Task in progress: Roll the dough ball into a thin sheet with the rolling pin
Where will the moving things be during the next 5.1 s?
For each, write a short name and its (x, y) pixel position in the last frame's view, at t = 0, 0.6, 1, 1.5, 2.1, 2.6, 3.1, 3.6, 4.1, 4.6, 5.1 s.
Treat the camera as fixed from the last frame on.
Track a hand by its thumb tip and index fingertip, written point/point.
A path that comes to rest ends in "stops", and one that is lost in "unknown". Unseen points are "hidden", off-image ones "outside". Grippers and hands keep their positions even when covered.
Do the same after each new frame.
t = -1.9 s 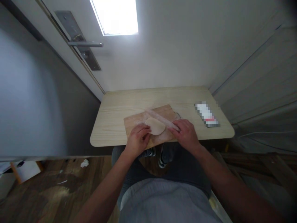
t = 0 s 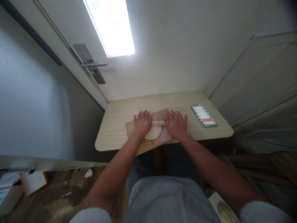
wooden rolling pin: (160, 123) (163, 133) (169, 121) (171, 126) (162, 127) (162, 128) (161, 125) (160, 123) (161, 127) (164, 132) (163, 129)
left hand: (151, 117)/(151, 113) (155, 139)/(150, 127) (153, 140)/(146, 129) (152, 140)/(146, 128) (147, 134)/(142, 128) (151, 123)/(149, 117) (150, 118)/(150, 113) (149, 114)/(149, 110) (151, 119)/(151, 116) (152, 126)/(152, 119) (152, 119)/(153, 115)
right hand: (166, 118)/(167, 113) (169, 137)/(170, 131) (175, 126)/(175, 122) (178, 132)/(179, 128) (171, 131)/(171, 126) (168, 124)/(169, 121) (167, 120)/(168, 116) (167, 115)/(167, 112) (168, 124)/(168, 120) (168, 139)/(171, 128) (167, 133)/(172, 123)

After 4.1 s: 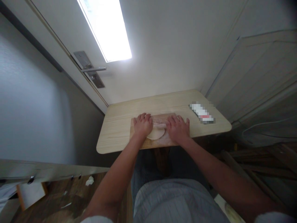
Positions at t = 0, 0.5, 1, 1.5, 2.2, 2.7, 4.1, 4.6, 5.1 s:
wooden rolling pin: (161, 126) (164, 131) (164, 127) (163, 126) (163, 124) (163, 122) (164, 128) (164, 130) (171, 126)
left hand: (151, 119)/(151, 116) (152, 125)/(152, 119) (152, 118)/(153, 115) (153, 116)/(153, 112) (153, 114)/(154, 110) (154, 111)/(154, 109) (153, 119)/(153, 116) (151, 125)/(149, 118) (149, 135)/(144, 128)
right hand: (168, 122)/(168, 119) (169, 137)/(172, 126) (167, 131)/(172, 121) (167, 126)/(172, 118) (168, 122)/(171, 116) (168, 118)/(171, 112) (166, 133)/(171, 123) (171, 134)/(169, 129) (177, 132)/(177, 128)

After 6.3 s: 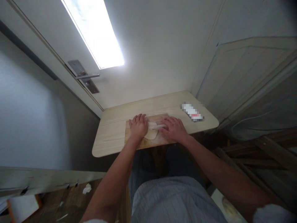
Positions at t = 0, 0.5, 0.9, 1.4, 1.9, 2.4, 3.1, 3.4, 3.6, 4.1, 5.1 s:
wooden rolling pin: (158, 126) (155, 125) (154, 124) (154, 122) (153, 121) (153, 120) (153, 121) (153, 122) (154, 122) (155, 123) (155, 125)
left hand: (146, 120)/(146, 116) (146, 118)/(146, 115) (146, 116)/(146, 114) (144, 112)/(144, 113) (143, 108)/(142, 110) (143, 107)/(142, 109) (144, 109)/(143, 111) (145, 110)/(144, 112) (145, 111)/(144, 113) (146, 115)/(145, 116) (149, 120)/(147, 118)
right hand: (160, 128)/(162, 122) (159, 120)/(160, 116) (158, 117)/(159, 113) (157, 114)/(158, 110) (157, 111)/(158, 110) (156, 110)/(158, 109) (157, 112)/(158, 110) (158, 113)/(159, 111) (158, 114)/(159, 113) (160, 117)/(160, 115) (160, 119)/(161, 115)

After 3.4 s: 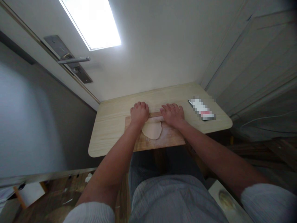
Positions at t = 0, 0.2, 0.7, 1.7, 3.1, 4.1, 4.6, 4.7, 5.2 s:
wooden rolling pin: (156, 119) (157, 120) (158, 121) (159, 123) (156, 114) (157, 118) (158, 124) (159, 125) (160, 128)
left hand: (147, 105)/(145, 107) (147, 107)/(146, 109) (148, 112)/(147, 113) (152, 119)/(149, 115) (148, 106)/(147, 105) (149, 112)/(147, 112) (152, 121)/(149, 116) (152, 124)/(149, 117) (153, 134)/(150, 123)
right hand: (162, 109)/(163, 107) (163, 110)/(163, 109) (165, 115)/(164, 112) (165, 117)/(166, 111) (160, 105)/(161, 102) (162, 110)/(163, 108) (164, 120)/(165, 115) (164, 123)/(166, 116) (165, 131)/(169, 121)

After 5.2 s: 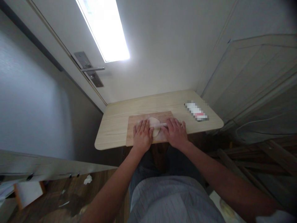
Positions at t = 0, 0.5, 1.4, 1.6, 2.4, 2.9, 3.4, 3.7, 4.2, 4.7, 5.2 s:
wooden rolling pin: (158, 125) (156, 123) (155, 120) (156, 120) (156, 126) (157, 122) (156, 119) (156, 118) (157, 124) (157, 124) (155, 121)
left hand: (153, 130)/(150, 121) (151, 121)/(149, 116) (150, 115)/(150, 112) (150, 115)/(150, 112) (152, 125)/(149, 117) (152, 120)/(150, 114) (151, 113)/(150, 110) (151, 112)/(150, 110) (152, 124)/(149, 117) (147, 113)/(146, 110) (148, 111)/(148, 109)
right hand: (163, 128)/(166, 120) (159, 117)/(161, 114) (156, 112)/(158, 108) (156, 111)/(158, 108) (158, 120)/(161, 116) (159, 116)/(163, 111) (157, 112)/(162, 107) (158, 110)/(162, 107) (159, 121)/(163, 116) (160, 122)/(163, 117) (159, 116)/(162, 111)

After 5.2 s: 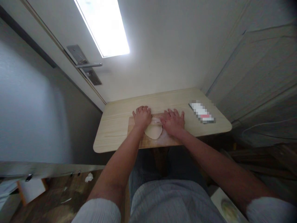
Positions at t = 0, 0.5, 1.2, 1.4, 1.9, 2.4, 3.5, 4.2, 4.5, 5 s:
left hand: (150, 112)/(149, 109) (149, 107)/(148, 108) (149, 101)/(147, 103) (149, 101)/(147, 103) (149, 102)/(147, 105) (151, 109)/(149, 109) (151, 113)/(150, 113) (149, 105)/(148, 107) (149, 102)/(147, 105) (148, 101)/(146, 103)
right hand: (161, 117)/(165, 111) (161, 113)/(164, 109) (160, 112)/(163, 107) (161, 111)/(163, 108) (161, 112)/(163, 108) (161, 115)/(164, 112) (161, 117)/(163, 113) (161, 112)/(162, 111) (161, 111)/(162, 108) (161, 109)/(162, 108)

